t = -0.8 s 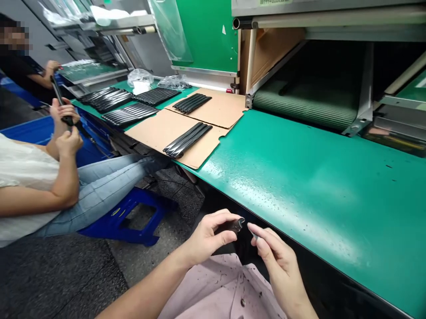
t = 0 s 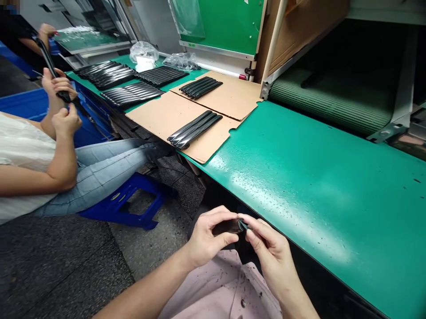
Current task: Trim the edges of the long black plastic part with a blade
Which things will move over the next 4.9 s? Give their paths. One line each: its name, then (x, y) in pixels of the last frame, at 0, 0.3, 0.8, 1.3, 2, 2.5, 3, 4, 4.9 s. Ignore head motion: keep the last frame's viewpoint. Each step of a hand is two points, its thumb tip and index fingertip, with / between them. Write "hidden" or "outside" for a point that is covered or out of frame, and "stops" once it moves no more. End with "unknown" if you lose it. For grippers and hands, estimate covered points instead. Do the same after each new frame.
long black plastic part: (228, 227) (219, 220) (219, 213) (226, 200) (256, 163) (238, 170) (241, 178) (243, 182) (213, 177)
pink-handled trimming knife: (258, 237) (263, 228) (256, 235) (277, 233) (296, 226) (279, 213) (270, 226) (270, 233) (308, 197)
left hand: (239, 240)/(241, 220) (229, 221)/(228, 214) (226, 214)/(230, 211) (247, 214)/(265, 208) (268, 146)/(259, 145) (256, 165)/(246, 149) (259, 178)/(254, 161) (239, 155)/(254, 174) (249, 174)/(243, 179)
right hand: (249, 232)/(239, 217) (253, 220)/(246, 205) (246, 230)/(238, 213) (257, 222)/(253, 214) (284, 213)/(274, 211) (267, 211)/(262, 211) (239, 239)/(259, 232) (260, 230)/(256, 220) (292, 187)/(288, 177)

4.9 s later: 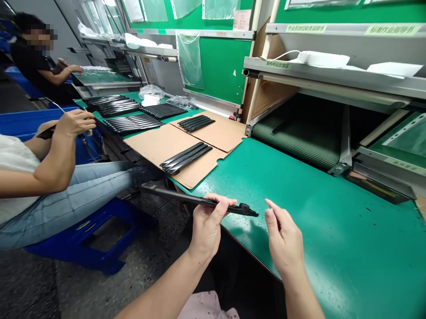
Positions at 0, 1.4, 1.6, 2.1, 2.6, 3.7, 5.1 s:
long black plastic part: (201, 201) (229, 219) (231, 219) (231, 219) (240, 237) (215, 247) (223, 244)
pink-handled trimming knife: (280, 222) (250, 255) (256, 242) (254, 255) (287, 202) (252, 261) (267, 236)
left hand: (230, 199)/(226, 204) (227, 189)/(233, 211) (230, 190)/(233, 213) (232, 191)/(230, 216) (243, 214)/(237, 241) (209, 239)/(205, 245) (230, 249)/(228, 252)
right hand: (266, 212)/(265, 204) (223, 258)/(240, 263) (237, 235)/(245, 239) (243, 250)/(244, 240) (277, 194)/(279, 190) (226, 304)/(256, 279) (235, 229)/(247, 232)

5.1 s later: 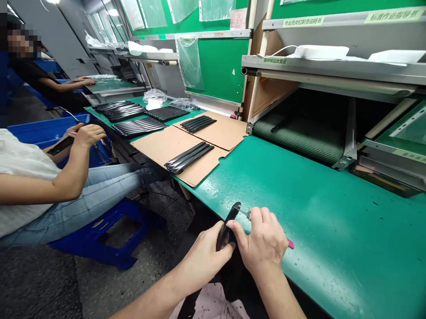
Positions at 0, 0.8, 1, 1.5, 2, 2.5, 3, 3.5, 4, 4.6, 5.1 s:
long black plastic part: (224, 237) (227, 199) (239, 198) (220, 200) (223, 204) (231, 222) (235, 218) (240, 222) (244, 230) (201, 176) (215, 192)
pink-handled trimming knife: (265, 229) (265, 234) (256, 244) (240, 259) (243, 253) (265, 205) (279, 205) (281, 207) (284, 210) (257, 227) (250, 229)
left hand: (230, 242)/(228, 245) (223, 193)/(233, 187) (226, 181)/(226, 176) (219, 181)/(224, 187) (222, 184)/(227, 191) (234, 197)/(240, 205) (236, 200)/(242, 210) (239, 208)/(244, 217) (245, 220)/(249, 226) (200, 169)/(209, 175) (218, 178)/(219, 190)
right hand: (233, 222)/(246, 226) (244, 230)/(245, 237) (235, 238)/(236, 246) (207, 271)/(227, 268) (236, 251)/(235, 241) (256, 200)/(258, 194) (269, 197)/(270, 191) (269, 197)/(269, 193) (280, 184)/(268, 191) (245, 221)/(237, 212) (231, 228)/(228, 216)

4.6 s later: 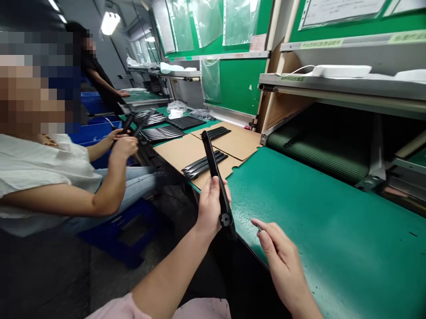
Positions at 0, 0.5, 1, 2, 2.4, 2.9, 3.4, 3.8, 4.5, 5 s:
long black plastic part: (218, 184) (229, 201) (229, 203) (245, 218) (256, 226) (240, 207) (226, 205) (224, 207) (218, 208) (230, 232)
pink-handled trimming knife: (272, 242) (264, 243) (253, 278) (269, 275) (268, 275) (249, 302) (257, 308) (261, 289) (252, 265) (291, 219)
left hand: (218, 177)/(226, 183) (234, 187)/(234, 199) (236, 189)/(237, 197) (248, 201)/(263, 215) (260, 214)/(274, 233) (241, 189)/(260, 203) (223, 187)/(238, 194) (222, 188)/(236, 197) (213, 187)/(228, 192) (230, 216)/(250, 231)
right hand: (259, 233)/(250, 223) (244, 239)/(242, 227) (257, 246)/(245, 244) (248, 264)/(254, 283) (246, 269)/(260, 297) (249, 272)/(237, 288) (253, 290)/(243, 286) (249, 270)/(240, 261) (248, 258)/(239, 252) (271, 206)/(274, 196)

